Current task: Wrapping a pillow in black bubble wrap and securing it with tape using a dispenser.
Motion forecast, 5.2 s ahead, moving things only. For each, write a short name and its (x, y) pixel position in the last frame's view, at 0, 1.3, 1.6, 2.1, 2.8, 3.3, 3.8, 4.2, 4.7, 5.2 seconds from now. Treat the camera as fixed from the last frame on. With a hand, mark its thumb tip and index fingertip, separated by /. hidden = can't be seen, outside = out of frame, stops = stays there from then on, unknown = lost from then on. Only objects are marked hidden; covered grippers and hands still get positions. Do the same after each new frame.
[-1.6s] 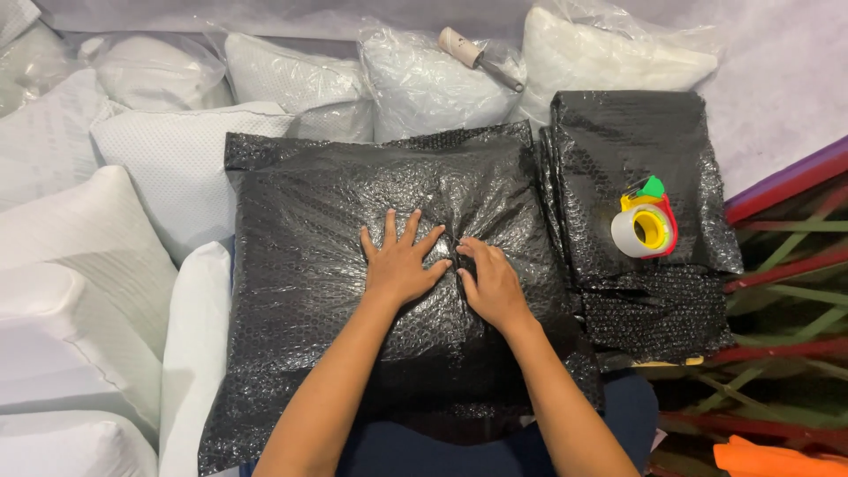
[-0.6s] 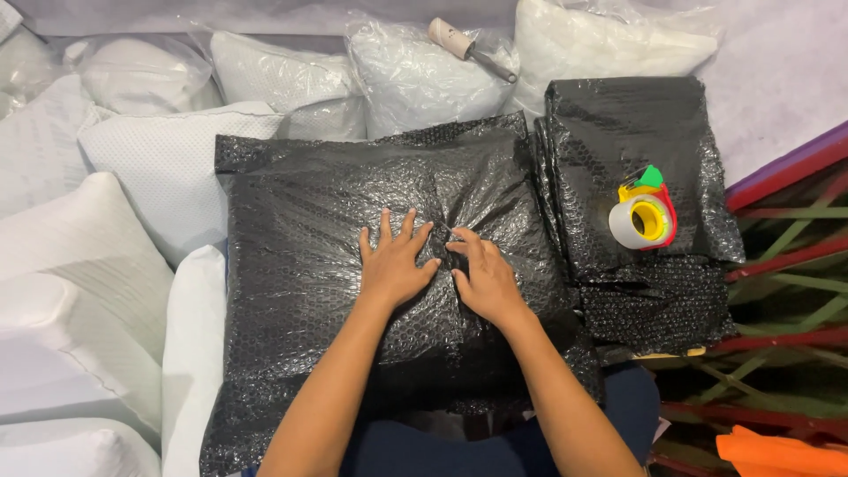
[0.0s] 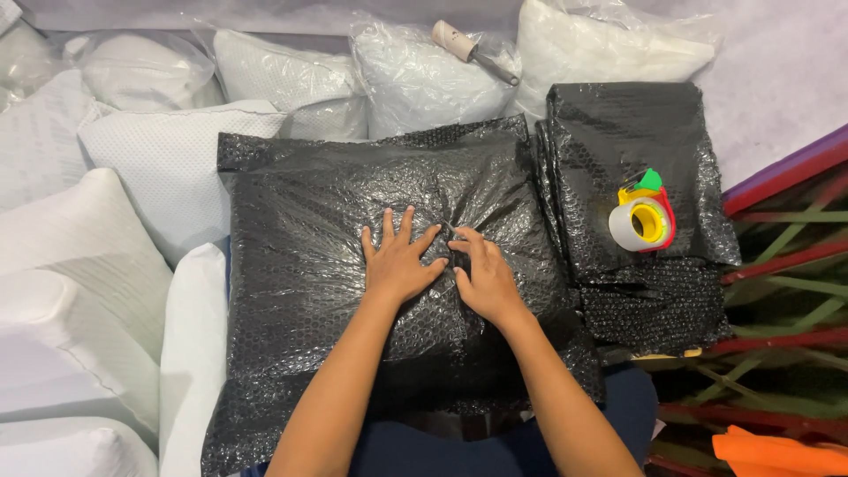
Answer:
left hand: (443, 261)/(434, 230) (447, 261)/(434, 229) (442, 263)/(433, 228) (444, 257)/(433, 227) (443, 263)/(432, 228) (440, 263)/(431, 229) (445, 265)/(430, 229) (446, 266)/(432, 229) (445, 265)/(430, 229) (383, 225)/(374, 187)
right hand: (462, 275)/(458, 234) (447, 251)/(449, 250) (444, 251)/(449, 253) (440, 249)/(462, 245) (425, 284)/(436, 247) (424, 281)/(437, 247) (424, 278)/(441, 242) (427, 281)/(442, 247) (427, 287)/(438, 247) (435, 279)/(436, 247)

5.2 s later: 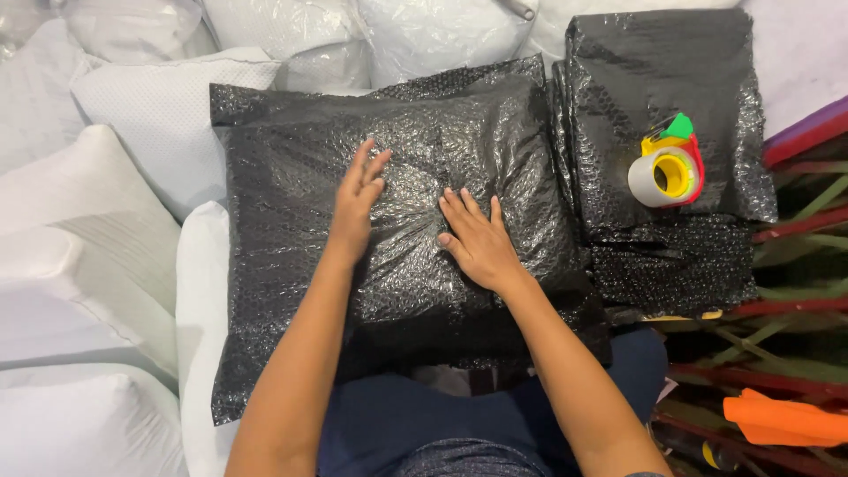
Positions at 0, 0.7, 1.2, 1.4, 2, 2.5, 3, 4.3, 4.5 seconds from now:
left hand: (382, 179)/(372, 137) (394, 252)/(381, 218) (341, 302)/(336, 271) (355, 305)/(343, 268) (425, 323)/(430, 292) (425, 312)/(435, 289) (429, 308)/(444, 282) (239, 391)/(217, 385) (233, 391)/(205, 382)
right hand: (438, 237)/(441, 202) (430, 269)/(436, 222) (459, 314)/(454, 273) (457, 313)/(460, 268) (462, 310)/(461, 271) (461, 312)/(464, 273) (463, 306)/(463, 267) (461, 383)/(439, 349) (460, 359)/(440, 352)

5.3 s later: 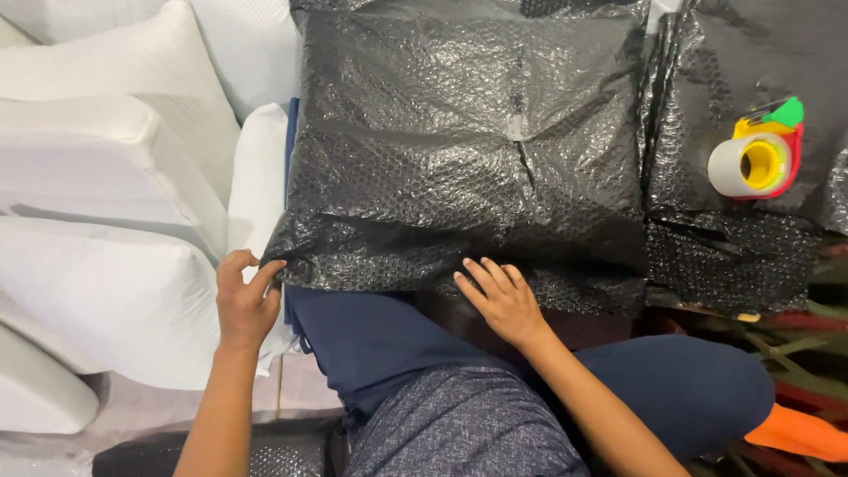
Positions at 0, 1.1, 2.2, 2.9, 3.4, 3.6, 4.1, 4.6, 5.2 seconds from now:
left hand: (270, 277)/(282, 263) (267, 270)/(283, 257) (495, 286)/(500, 282) (495, 299)/(506, 292) (491, 298)/(501, 289) (480, 296)/(499, 289) (467, 280)/(495, 275) (470, 276)/(492, 269) (467, 271)/(491, 266)
right hand: (472, 284)/(459, 276) (501, 280)/(483, 268) (563, 294)/(555, 290) (509, 294)/(500, 280) (515, 309)/(499, 294) (605, 316)/(594, 298) (643, 305)/(629, 279) (647, 312)/(634, 289) (699, 273)/(705, 267)

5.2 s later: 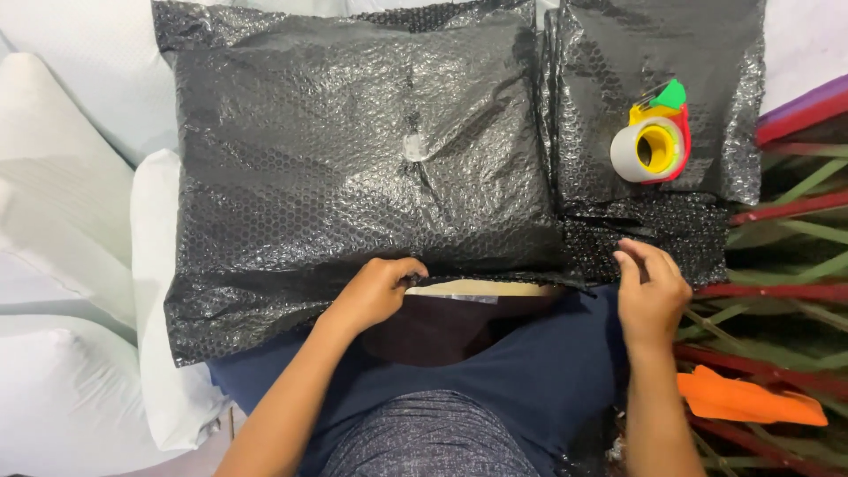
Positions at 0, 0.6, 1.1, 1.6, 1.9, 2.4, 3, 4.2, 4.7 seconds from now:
left hand: (400, 286)/(424, 276) (414, 296)/(419, 289) (349, 346)/(346, 297) (379, 318)/(395, 293) (379, 312)/(404, 281) (383, 299)/(407, 276) (387, 303)/(406, 278) (194, 358)/(214, 321) (166, 317)/(178, 305)
right hand: (617, 251)/(621, 244) (443, 281)/(441, 285) (437, 287)/(439, 293) (429, 289)/(433, 290) (427, 293)/(430, 295) (421, 280)/(416, 276) (417, 278)/(418, 280) (416, 275)/(412, 280) (417, 278)/(413, 274)

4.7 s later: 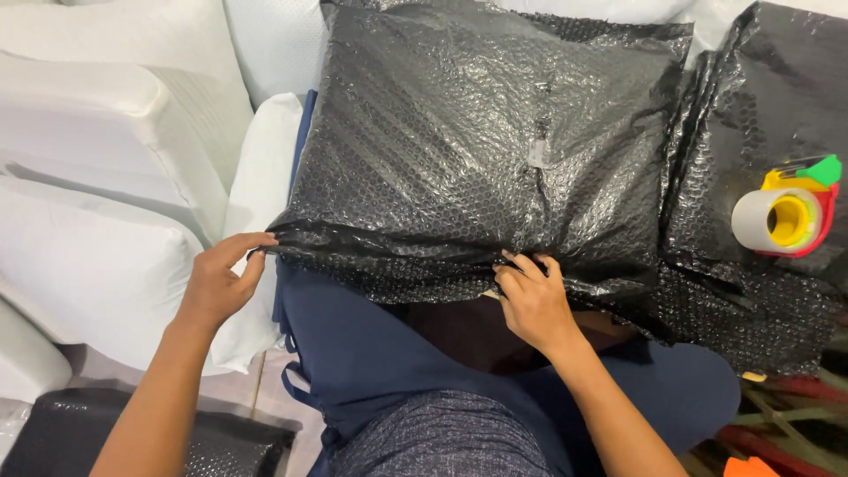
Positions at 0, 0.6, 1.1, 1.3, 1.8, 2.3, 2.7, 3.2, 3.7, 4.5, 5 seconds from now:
left hand: (260, 251)/(275, 243) (335, 286)/(325, 267) (284, 267)/(300, 258) (281, 258)/(300, 251) (386, 284)/(384, 257) (429, 296)/(444, 273) (451, 313)/(474, 277) (309, 279)/(329, 276) (287, 249)/(273, 241) (262, 288)/(279, 258) (281, 270)/(298, 253)
right hand: (500, 284)/(497, 279) (517, 274)/(505, 265) (514, 284)/(506, 279) (508, 289)/(504, 287) (506, 298)/(505, 305) (509, 296)/(500, 296) (501, 292)/(491, 292) (496, 281)/(494, 284) (499, 280)/(484, 275) (503, 280)/(491, 277) (503, 290)/(494, 291)

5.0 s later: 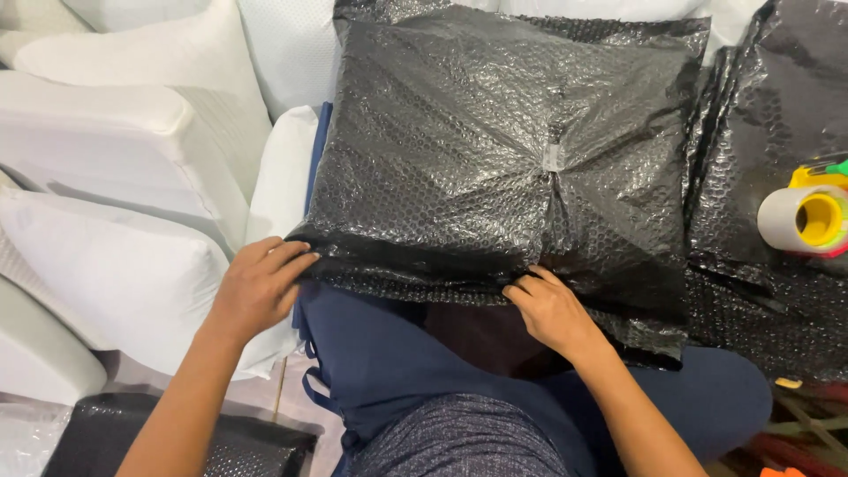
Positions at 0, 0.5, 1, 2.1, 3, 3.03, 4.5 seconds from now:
red, yellow and green tape dispenser with tape roll: (808, 215) (808, 215) (808, 215) (808, 215) (808, 215) (808, 215) (578, 309)
left hand: (297, 273)/(313, 256) (447, 290)/(466, 272) (438, 285)/(462, 266) (430, 296)/(451, 276) (460, 305)/(481, 290) (459, 304)/(482, 288) (535, 297)/(561, 266)
right hand: (516, 291)/(507, 292) (506, 303)/(499, 300) (488, 280)/(482, 261) (486, 293)/(476, 283) (502, 308)/(494, 302) (502, 307)/(495, 301) (577, 330)/(589, 304)

